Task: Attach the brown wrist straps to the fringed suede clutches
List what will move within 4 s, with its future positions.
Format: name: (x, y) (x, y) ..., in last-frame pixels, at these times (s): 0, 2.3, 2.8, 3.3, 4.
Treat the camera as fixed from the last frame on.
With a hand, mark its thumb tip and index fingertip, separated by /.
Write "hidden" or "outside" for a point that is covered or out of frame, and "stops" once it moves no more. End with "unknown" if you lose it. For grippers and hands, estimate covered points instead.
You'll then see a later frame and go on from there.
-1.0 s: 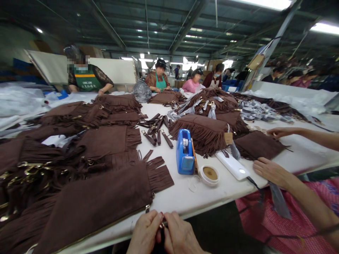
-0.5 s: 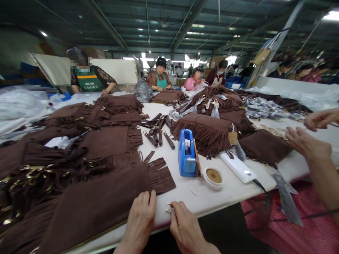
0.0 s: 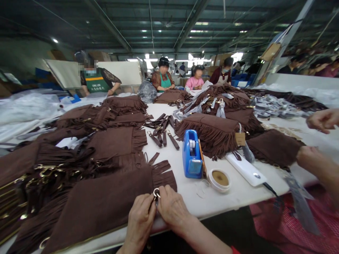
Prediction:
brown fringed suede clutch: (109, 205) outside (18, 156) stops
brown wrist strap with gold clasp: (156, 196) (57, 196) stops
brown fringed suede clutch: (113, 143) (113, 143) (122, 153) (136, 167) (143, 186)
left hand: (153, 201)/(155, 197) (78, 158)/(87, 150) unknown

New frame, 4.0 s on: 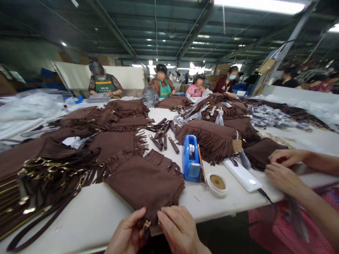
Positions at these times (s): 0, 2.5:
brown fringed suede clutch: (146, 185) (129, 185)
left hand: (149, 209)/(144, 216) (99, 188)/(101, 182)

